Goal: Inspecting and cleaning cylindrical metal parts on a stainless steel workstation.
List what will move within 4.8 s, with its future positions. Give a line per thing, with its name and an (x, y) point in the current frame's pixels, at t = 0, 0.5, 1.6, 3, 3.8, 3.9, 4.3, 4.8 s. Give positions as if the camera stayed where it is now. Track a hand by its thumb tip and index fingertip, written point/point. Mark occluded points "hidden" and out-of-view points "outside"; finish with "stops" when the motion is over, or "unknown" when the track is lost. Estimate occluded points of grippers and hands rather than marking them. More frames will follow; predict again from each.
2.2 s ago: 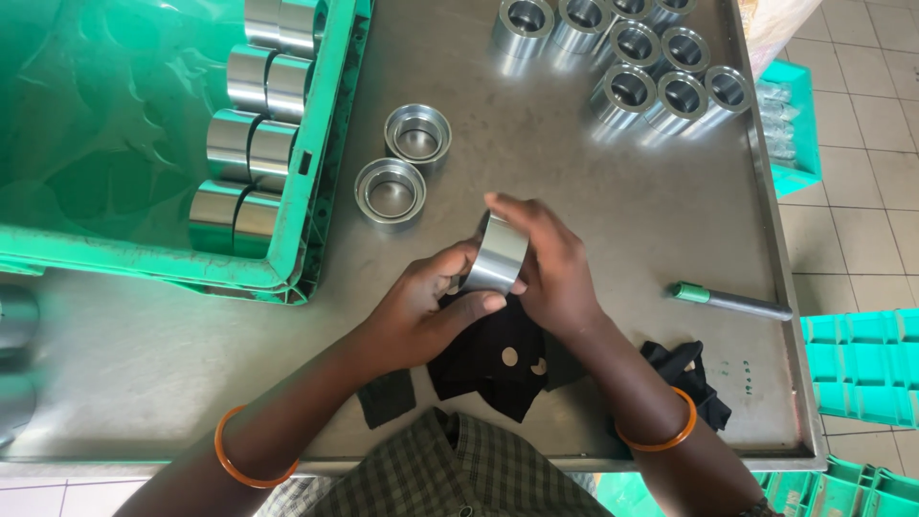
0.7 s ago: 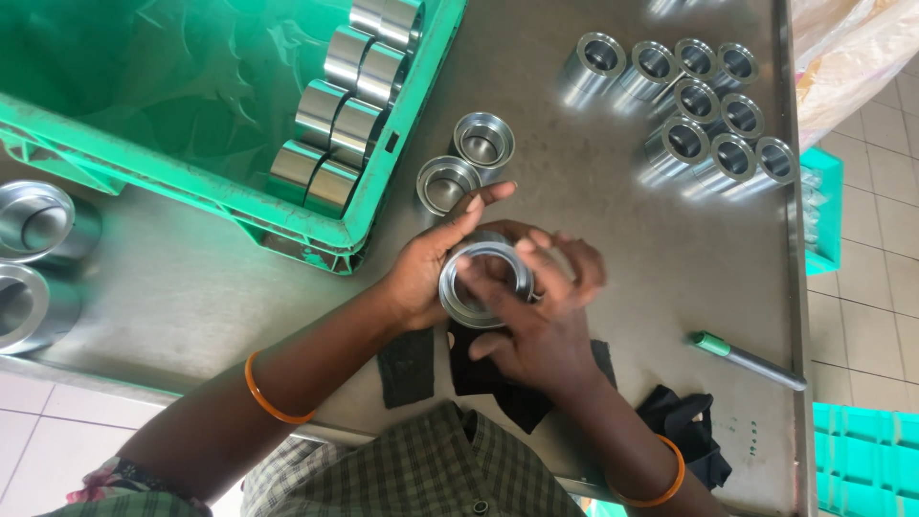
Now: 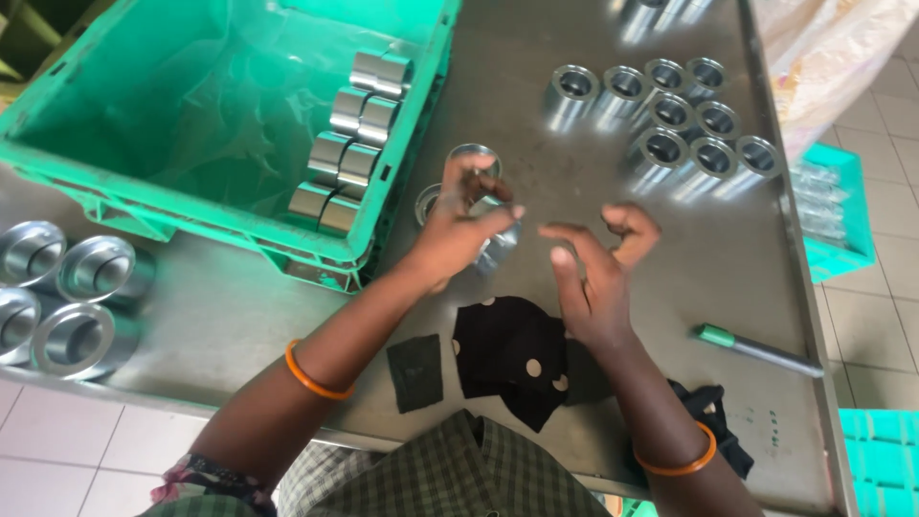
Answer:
shiny steel ring: (492, 234) hidden (481, 147) stops
shiny steel ring: (658, 154) (658, 154) hidden hidden (655, 186) (657, 195) (599, 213) (549, 245)
shiny steel ring: (572, 90) (572, 90) (572, 90) (622, 169) (614, 172) stops
shiny steel ring: (622, 89) (622, 89) (622, 89) (629, 129) (610, 115) stops
left hand: (513, 210)/(503, 167) (494, 182)/(505, 128) (513, 343)/(526, 312) (514, 341)/(527, 311) outside outside (583, 357)/(592, 318) (545, 279)/(550, 263)
right hand: (556, 253)/(549, 233) (576, 230)/(579, 212) (603, 102)/(657, 93) (626, 171)/(637, 122) (614, 205)/(639, 165) (614, 207)/(633, 168) (605, 219)/(612, 178) (544, 244)/(535, 215)

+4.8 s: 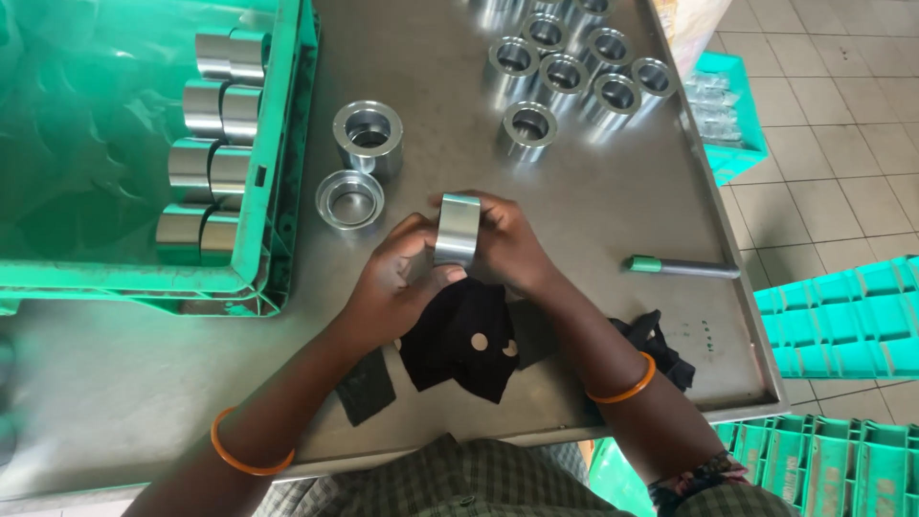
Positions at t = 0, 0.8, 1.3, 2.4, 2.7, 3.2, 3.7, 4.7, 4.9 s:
shiny steel ring: (458, 230) (451, 236) (462, 264) (483, 293) (481, 298) (478, 307) (475, 314) (491, 313) (464, 327)
dark abrasive sheet: (534, 333) (534, 333) (534, 333) (458, 251) hidden hidden hidden hidden hidden
left hand: (459, 271)/(462, 251) (463, 282)/(463, 236) (479, 314)/(467, 277) (481, 327)/(481, 291) (489, 322)/(489, 292) (488, 339)/(489, 308) (482, 331)/(485, 296) (489, 338)/(494, 303) (476, 337)/(487, 296)
right hand: (456, 227)/(439, 198) (454, 252)/(435, 234) (523, 319)/(499, 256) (467, 232)/(434, 226) (392, 296)/(381, 269) (405, 299)/(379, 265) (438, 254)/(403, 242) (465, 233)/(435, 246) (417, 294)/(401, 260)

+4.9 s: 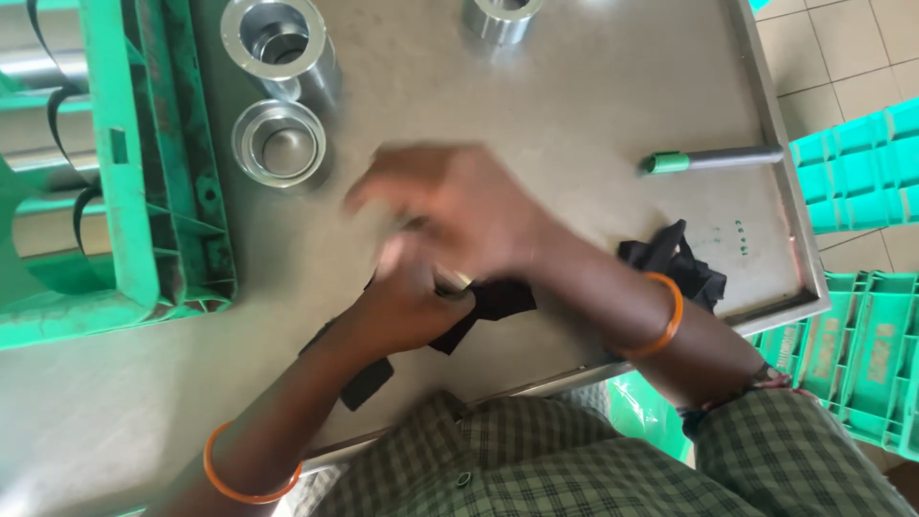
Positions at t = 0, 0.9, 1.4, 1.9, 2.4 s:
shiny steel ring: (451, 280) (464, 226) (439, 188) (433, 190) (429, 181)
dark abrasive sheet: hidden (466, 153) (540, 221) hidden hidden
left hand: (466, 291)/(476, 239) (484, 268)/(478, 219) (445, 269)/(445, 229) (445, 263)/(442, 213) (415, 226)/(429, 207)
right hand: (378, 270)/(356, 215) (451, 156)/(456, 142) (444, 201)/(414, 169) (451, 179)/(417, 126) (435, 186)/(410, 116)

